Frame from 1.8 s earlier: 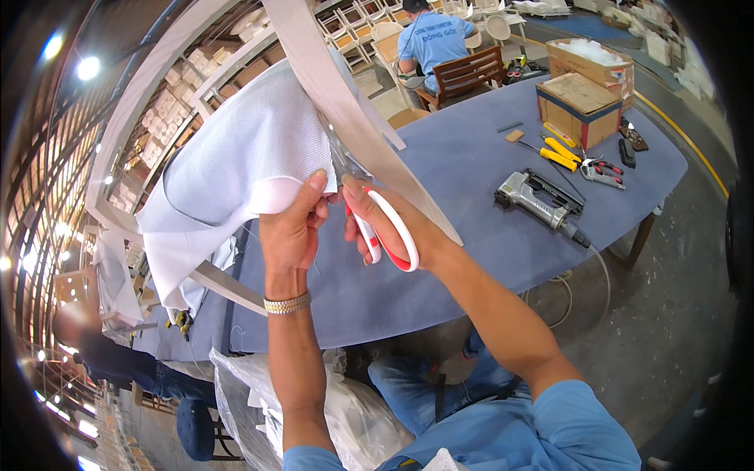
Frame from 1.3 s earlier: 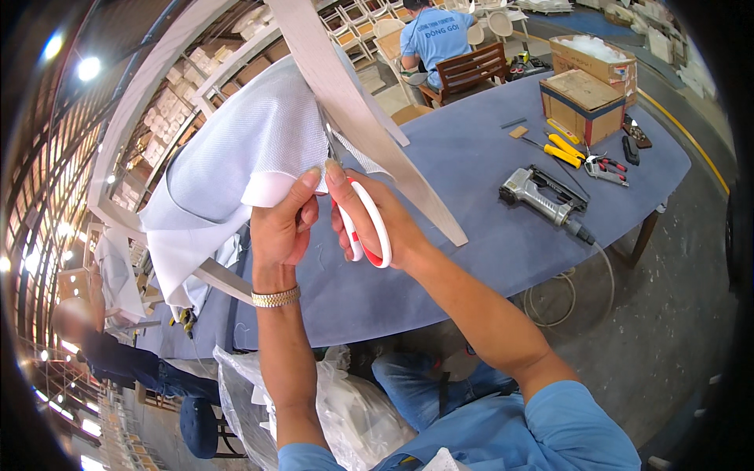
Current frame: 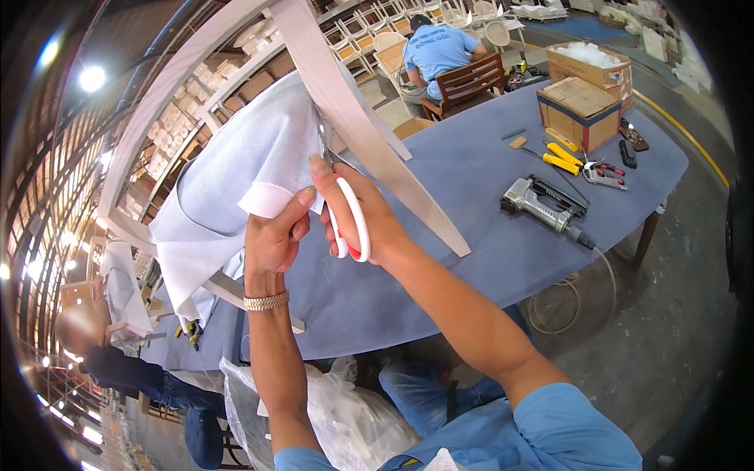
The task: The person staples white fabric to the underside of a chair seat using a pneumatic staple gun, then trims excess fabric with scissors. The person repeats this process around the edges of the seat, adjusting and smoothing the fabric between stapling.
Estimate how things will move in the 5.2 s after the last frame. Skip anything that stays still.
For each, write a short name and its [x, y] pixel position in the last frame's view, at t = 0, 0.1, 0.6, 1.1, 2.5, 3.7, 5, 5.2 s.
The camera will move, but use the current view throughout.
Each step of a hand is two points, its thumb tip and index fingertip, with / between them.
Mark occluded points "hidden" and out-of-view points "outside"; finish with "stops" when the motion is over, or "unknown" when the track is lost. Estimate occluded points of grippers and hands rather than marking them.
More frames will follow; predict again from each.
whitewashed wooden armchair with cane back: [330, 88] [330, 88] [330, 88] [330, 88] [382, 141] [393, 123] [370, 118] [374, 117]
white upholstery fabric: [242, 177] [241, 176] [241, 175] [246, 179] [298, 140] stops
red and white handled scissors: [338, 194] [335, 195] [327, 197] [327, 196] hidden hidden [577, 187] [577, 187]
left hand: [307, 188]/[305, 178] [307, 193]/[305, 186] [304, 192]/[301, 202] [305, 187]/[302, 200] [426, 228]/[421, 217] outside [388, 411]/[374, 414] [391, 412]/[376, 413]
right hand: [318, 157]/[318, 199] [312, 160]/[316, 199] [322, 151]/[307, 188] [326, 139]/[304, 177] [437, 141]/[425, 124] [408, 126]/[421, 106] [420, 125]/[431, 112] [410, 134]/[420, 118]

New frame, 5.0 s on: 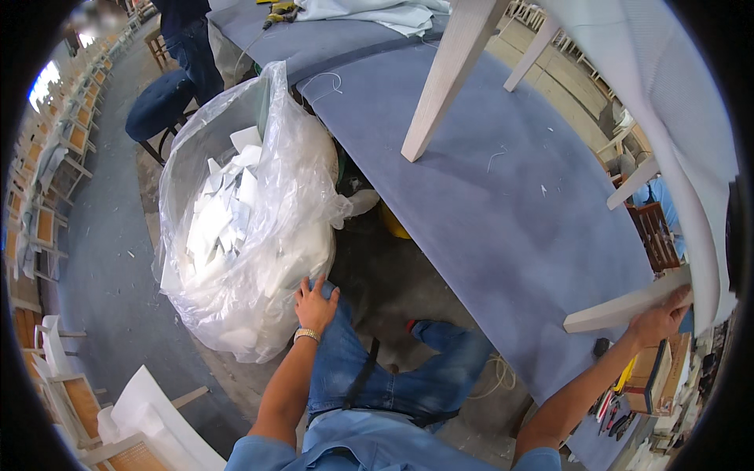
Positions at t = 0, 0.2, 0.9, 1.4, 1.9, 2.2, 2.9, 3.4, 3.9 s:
whitewashed wooden armchair with cane back: [672, 200] [678, 213] [676, 259] [674, 184] hidden hidden [636, 90] [655, 93] [660, 124]
white upholstery fabric: [677, 118] [677, 118] [677, 118] [677, 118] [644, 114] [638, 121] [664, 34] stops
left hand: [337, 292]/[321, 276] [335, 293]/[322, 276] [380, 318]/[384, 302] [609, 434]/[623, 391] unknown
right hand: [684, 289]/[685, 283] [680, 279]/[682, 274] [680, 276]/[677, 263] [664, 281]/[669, 273] [665, 275]/[662, 259] [652, 281]/[639, 267] [668, 291]/[662, 274] [673, 299]/[667, 282] [654, 326]/[649, 306]

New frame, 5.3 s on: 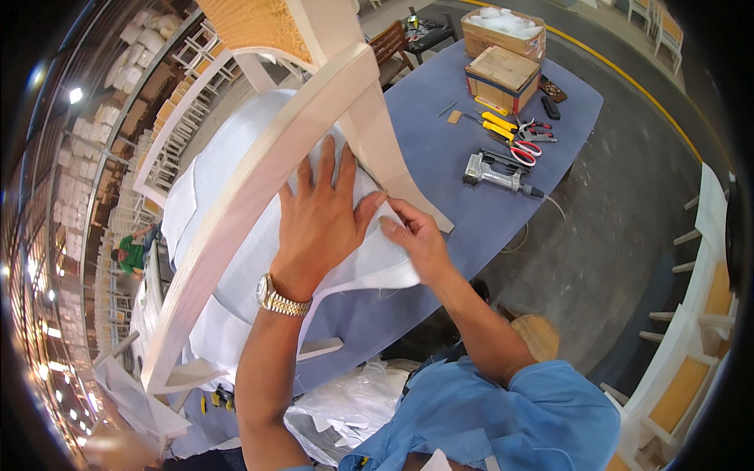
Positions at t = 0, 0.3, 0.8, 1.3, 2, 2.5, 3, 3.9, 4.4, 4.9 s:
white upholstery fabric: [277, 230] [271, 240] [273, 260] [264, 201] [264, 284] [306, 261] [277, 258] [286, 255] [269, 255] [267, 264]
left hand: [376, 193]/[345, 147] [375, 194]/[342, 150] [385, 199]/[341, 146] [384, 207]/[348, 162] [336, 178]/[310, 157] [369, 195]/[341, 159] [364, 187]/[334, 163] [382, 197]/[321, 165] [367, 233]/[316, 176] [360, 230]/[323, 180]
right hand: [381, 225]/[373, 201] [395, 210]/[375, 202] [386, 229]/[382, 222] [393, 232]/[387, 226] [377, 242]/[377, 243] [384, 230]/[370, 202] [384, 235]/[366, 228] [381, 234]/[376, 247] [382, 230]/[364, 245] [369, 229]/[354, 217]

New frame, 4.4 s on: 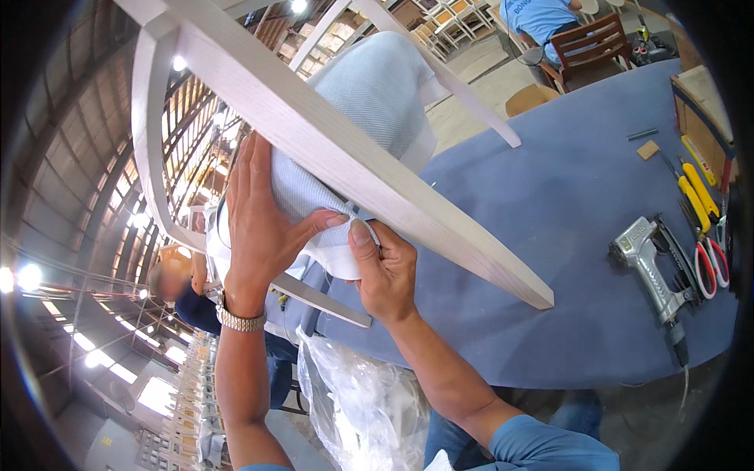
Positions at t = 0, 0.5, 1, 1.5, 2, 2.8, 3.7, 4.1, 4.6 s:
white upholstery fabric: [306, 194] [307, 199] [280, 190] [249, 216] [253, 231] [250, 224] [251, 222] [249, 208] [259, 222]
silver pneumatic staple gun: [656, 268] [656, 268] [656, 268] [656, 268] [656, 268] [470, 232] [391, 279] [379, 310] [360, 285]
left hand: [345, 221]/[263, 125] [348, 214]/[259, 131] [354, 191]/[274, 124] [363, 163]/[260, 119] [358, 156]/[262, 131] [369, 160]/[271, 124] [371, 173]/[283, 126] [371, 182]/[278, 116] [355, 172]/[259, 127]
right hand: [355, 229]/[337, 234] [359, 220]/[353, 195] [390, 188]/[385, 168] [311, 157]/[321, 52] [504, 204]/[514, 117] [479, 264]/[481, 210] [415, 291]/[400, 229] [415, 295]/[389, 276] [401, 264]/[374, 240]

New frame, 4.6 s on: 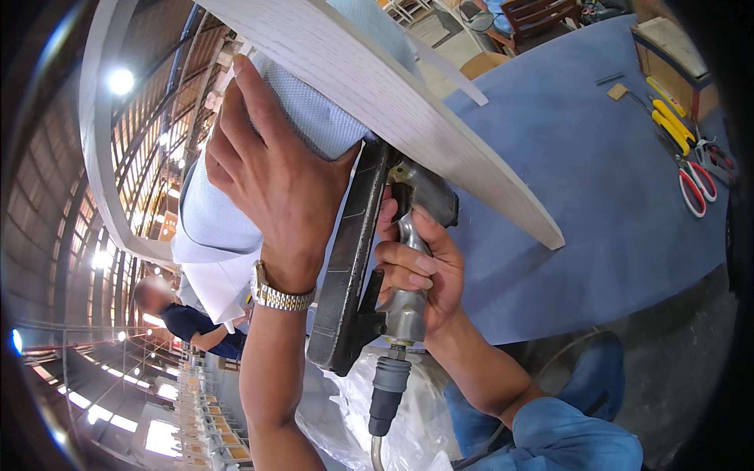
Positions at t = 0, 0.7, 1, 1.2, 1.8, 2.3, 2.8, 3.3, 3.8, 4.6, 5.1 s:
whitewashed wooden armchair with cane back: [318, 71] [318, 71] [318, 71] [318, 71] [318, 71] [318, 71] [318, 71] [318, 71] [318, 71] [318, 71] [280, 125]
white upholstery fabric: [236, 194] [227, 201] [262, 176] [257, 180] [204, 185] [225, 197] [214, 225] [226, 185] [228, 184] [235, 205] [235, 205]
silver pneumatic staple gun: [383, 247] [379, 253] [356, 245] [345, 232] [346, 224] [471, 234] [413, 293] [372, 236] [449, 176] hidden hidden
left hand: [343, 126]/[236, 63] [331, 119]/[255, 55] [334, 126]/[268, 28] [379, 113]/[311, 24] [388, 118]/[296, 37] [407, 72]/outside [360, 153]/[263, 61] [350, 137]/[271, 38] [371, 76]/[320, 15] [383, 100]/[268, 49] [389, 102]/[269, 54]
right hand: [421, 216]/[384, 193] [408, 207]/[380, 198] [400, 215]/[380, 188] [385, 216]/[376, 186] [395, 205]/[376, 195] [498, 204]/[467, 194] [457, 260]/[421, 250] [416, 200]/[382, 184] [441, 184]/[446, 151] [573, 213]/[579, 185] [479, 115]/[483, 81]

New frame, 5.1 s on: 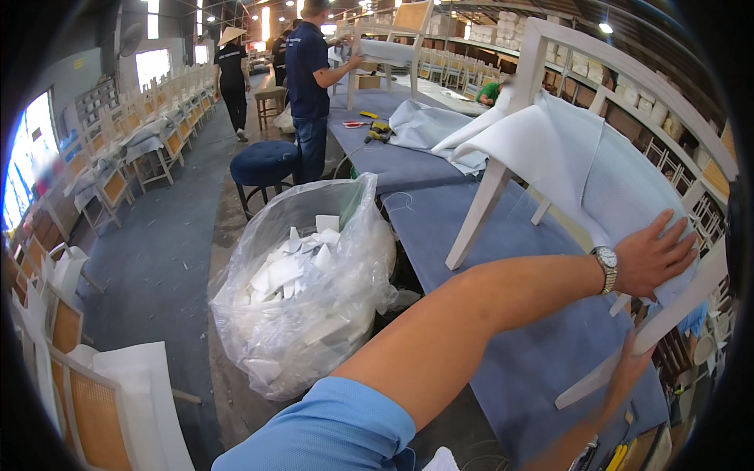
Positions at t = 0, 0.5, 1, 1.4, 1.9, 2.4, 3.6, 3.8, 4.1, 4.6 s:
whitewashed wooden armchair with cane back: [613, 183] [614, 190] [611, 200] [606, 195] [545, 204] [600, 198] [612, 205] [606, 207] [613, 203] [613, 203]
white upholstery fabric: [589, 171] [589, 171] [589, 171] [589, 171] [589, 171] [589, 171] [589, 171] [589, 171] [631, 222] [682, 240]
left hand: [653, 296]/[692, 258] [644, 326]/[684, 274] [600, 370]/[631, 321] [495, 170]/[490, 168] [418, 275]/[409, 262] [621, 378]/[621, 363] [548, 42]/[524, 10] [642, 130]/[637, 105] [582, 134]/[565, 120] [619, 230]/[652, 185]
right hand: [633, 334]/[645, 329] [627, 320]/[638, 326] [627, 322]/[638, 327] [630, 330]/[644, 333] [618, 323]/[636, 316] unknown

